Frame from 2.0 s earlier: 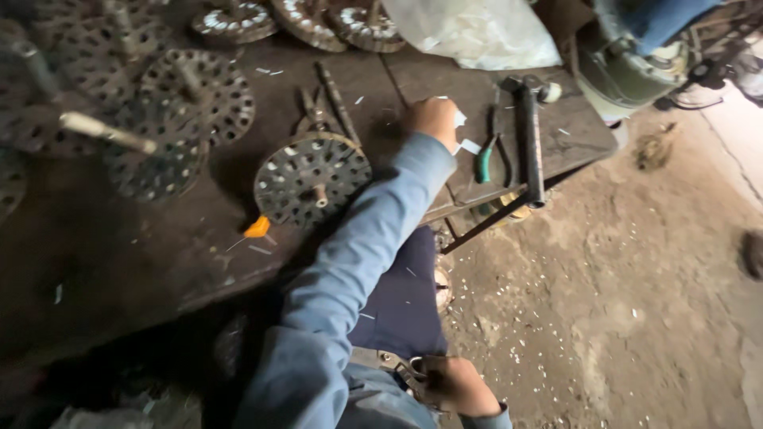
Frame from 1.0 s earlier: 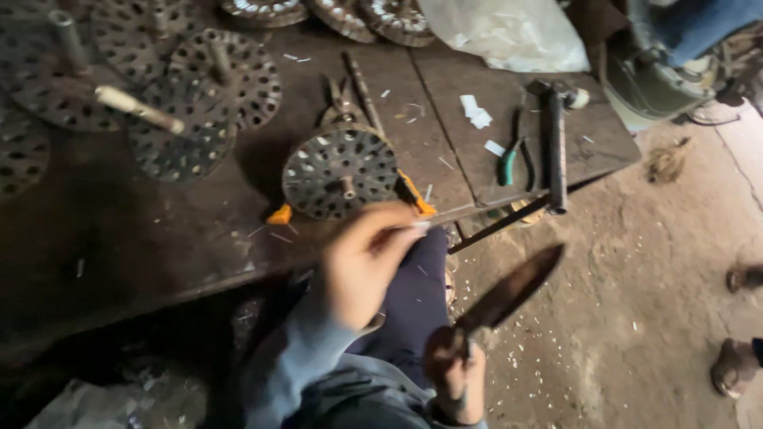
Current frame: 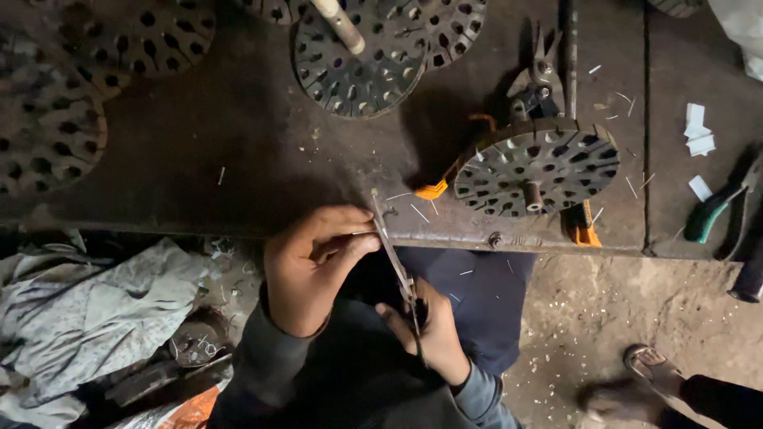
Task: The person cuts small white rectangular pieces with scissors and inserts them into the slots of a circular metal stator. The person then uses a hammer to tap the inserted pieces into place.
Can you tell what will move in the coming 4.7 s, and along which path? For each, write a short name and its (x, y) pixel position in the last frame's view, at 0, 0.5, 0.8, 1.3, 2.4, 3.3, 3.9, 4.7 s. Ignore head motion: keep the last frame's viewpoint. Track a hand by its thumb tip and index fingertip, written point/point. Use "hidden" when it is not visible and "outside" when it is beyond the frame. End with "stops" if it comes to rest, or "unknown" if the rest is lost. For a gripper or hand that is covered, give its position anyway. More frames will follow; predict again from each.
large steel scissors: (404, 284) (409, 295) (424, 330) (433, 320) (433, 320) (433, 320) (433, 320) (445, 342)
slotted circular metal stator with shaft: (536, 170) (536, 170) (536, 170) (536, 170) (547, 146) (556, 206) (568, 166) (561, 172)
small white rectangular piece: (362, 225) (343, 228) (406, 270) (486, 293) hidden hidden hidden (582, 153)
left hand: (372, 241)/(366, 221) (339, 236)/(332, 222) (393, 278)/(397, 263) (475, 297)/(478, 290) (507, 150)/(529, 108) (564, 215)/(587, 178) (599, 153)/(597, 108) (682, 301)/(720, 299)
right hand: (383, 309)/(409, 307) (401, 323)/(422, 315) (466, 365)/(461, 334) (489, 304)/(493, 293) (536, 170)/(550, 147) (592, 217)/(635, 198) (566, 267)/(600, 242) (472, 381)/(478, 350)

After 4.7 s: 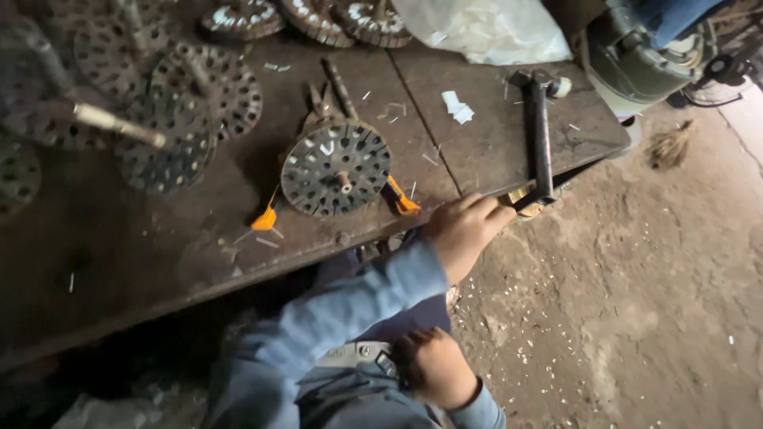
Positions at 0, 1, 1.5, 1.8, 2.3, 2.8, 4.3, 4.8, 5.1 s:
large steel scissors: (365, 353) (297, 317) (307, 320) (342, 344) (349, 342) stops
slotted circular metal stator with shaft: (336, 168) (336, 168) (336, 168) (336, 168) (336, 168) (336, 168) (343, 202) (340, 204) (351, 241)
small white rectangular piece: hidden hidden (222, 271) (235, 292) (375, 287) hidden hidden hidden hidden
left hand: (489, 221)/(505, 207) (229, 288)/(226, 274) (226, 287)/(222, 277) (239, 305)/(228, 293) (363, 294)/(366, 287) (365, 282)/(356, 286) (332, 195)/(321, 165) (331, 208)/(325, 175) (333, 259)/(338, 227)
right hand: (405, 377)/(398, 347) (274, 362)/(288, 335) (292, 345)/(306, 341) (378, 355)/(363, 334) (389, 302)/(389, 293) (374, 278)/(370, 268) (352, 197)/(368, 164) (353, 204)/(371, 177) (372, 257)/(391, 230)

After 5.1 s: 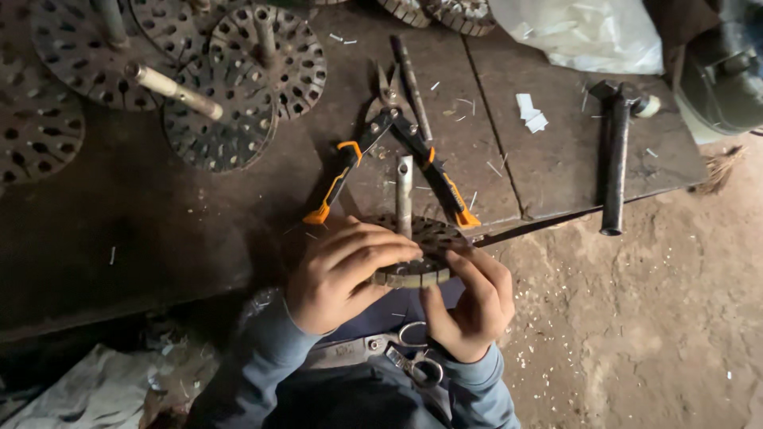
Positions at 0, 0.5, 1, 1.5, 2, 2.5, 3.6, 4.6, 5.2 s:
slotted circular metal stator with shaft: (405, 253) (367, 246) (391, 237) (404, 243) (363, 238) (337, 248) (395, 236) outside outside
metal hammer with white tip: (618, 145) (618, 145) (618, 145) (618, 145) (618, 145) (618, 145) (618, 145) (663, 155) (616, 355)
left hand: (393, 277)/(409, 249) (332, 262)/(338, 236) (356, 249)/(355, 223) (415, 264)/(402, 237) (338, 263)/(329, 240) (284, 270)/(277, 252) (389, 160)/(403, 162) outside outside
right hand: (429, 277)/(459, 255) (419, 239)/(424, 220) (440, 230)/(454, 213) (449, 233)/(458, 217) (392, 241)/(406, 211) (384, 261)/(398, 239) (455, 224)/(444, 198) (627, 186)/(618, 180) (589, 359)/(575, 336)

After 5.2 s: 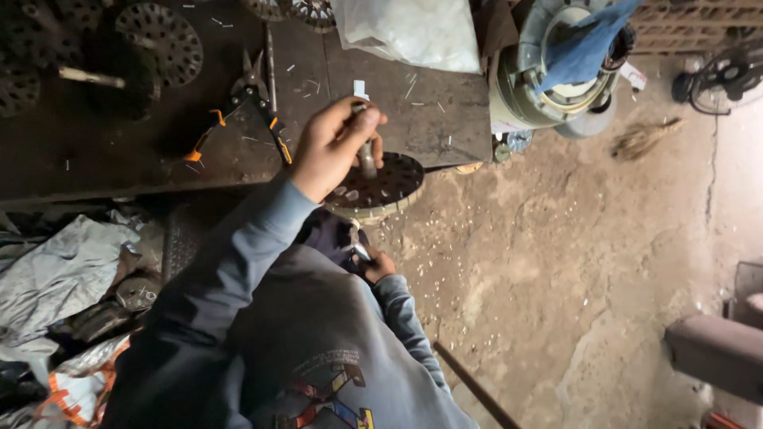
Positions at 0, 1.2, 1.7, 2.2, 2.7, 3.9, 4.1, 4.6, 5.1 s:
slotted circular metal stator with shaft: (372, 187) outside outside outside outside outside outside outside outside
metal hammer with white tip: (360, 251) (539, 425) outside outside outside outside outside outside outside
small white rectangular piece: (353, 195) outside (585, 419) outside outside hidden hidden outside outside
small white rectangular piece: (340, 191) outside (585, 407) outside outside hidden hidden outside outside
left hand: (373, 112)/(379, 121) outside outside outside outside outside outside outside outside
right hand: (345, 252)/(350, 240) outside/(522, 420) outside outside outside outside outside outside outside

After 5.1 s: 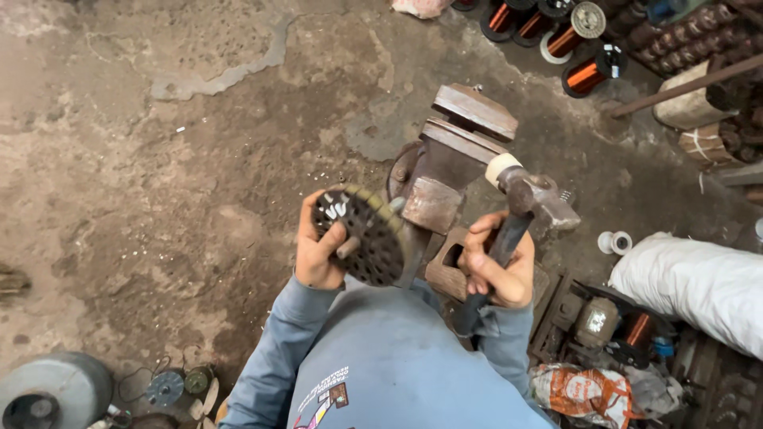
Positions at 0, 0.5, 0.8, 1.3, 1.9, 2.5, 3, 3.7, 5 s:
slotted circular metal stator with shaft: (361, 236) (382, 215) (382, 210) (385, 211) (382, 218) (385, 218) (337, 215) (304, 203) (378, 215)
metal hammer with white tip: (510, 232) (496, 266) (488, 252) (638, 288) (466, 211) (495, 214) (490, 222) (462, 210) (537, 239)
small white rectangular piece: (331, 213) (380, 189) hidden hidden hidden hidden hidden hidden hidden
small white rectangular piece: (341, 209) (392, 190) hidden hidden hidden hidden hidden hidden hidden
left hand: (341, 225)/(331, 195) (380, 201)/(367, 180) (383, 197)/(368, 180) (384, 195)/(368, 179) (382, 192)/(365, 171) (385, 199)/(373, 185) (322, 189)/(333, 175) (274, 179)/(307, 165) (382, 195)/(371, 180)
right hand: (475, 253)/(478, 226) (478, 269)/(474, 268) (465, 259)/(470, 250) (518, 255)/(517, 249) (463, 225)/(480, 194) (492, 235)/(503, 198) (483, 236)/(492, 212) (434, 208)/(437, 220) (524, 251)/(517, 242)

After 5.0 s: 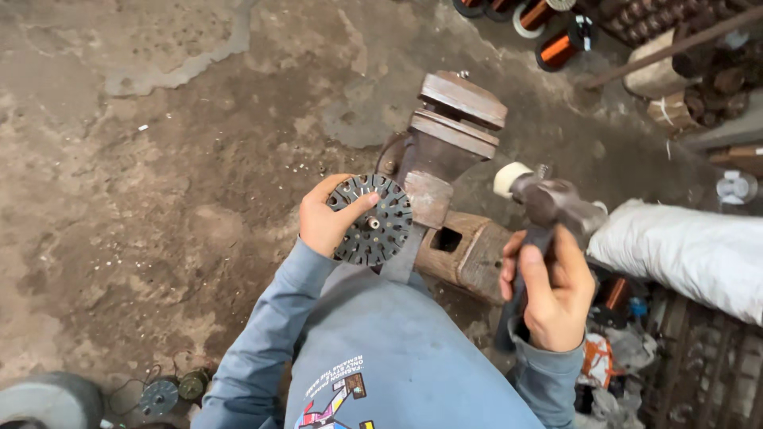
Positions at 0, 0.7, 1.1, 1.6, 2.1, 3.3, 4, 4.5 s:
slotted circular metal stator with shaft: (370, 219) (372, 215) (372, 216) (370, 213) (371, 216) (371, 219) (285, 243) (284, 260)
metal hammer with white tip: (536, 238) (471, 200) (469, 211) (506, 199) (523, 236) (455, 229) (468, 218) (410, 218)
left hand: (373, 198)/(359, 182) (375, 193)/(363, 179) (377, 194)/(364, 179) (375, 193)/(363, 177) (377, 195)/(364, 178) (375, 196)/(362, 179) (262, 209)/(288, 189) (230, 239)/(265, 193)
right hand: (525, 251)/(516, 241) (474, 220)/(476, 235) (466, 219)/(469, 225) (492, 229)/(496, 234) (482, 232)/(484, 228) (455, 245)/(462, 239) (467, 227)/(459, 239) (383, 227)/(365, 204)

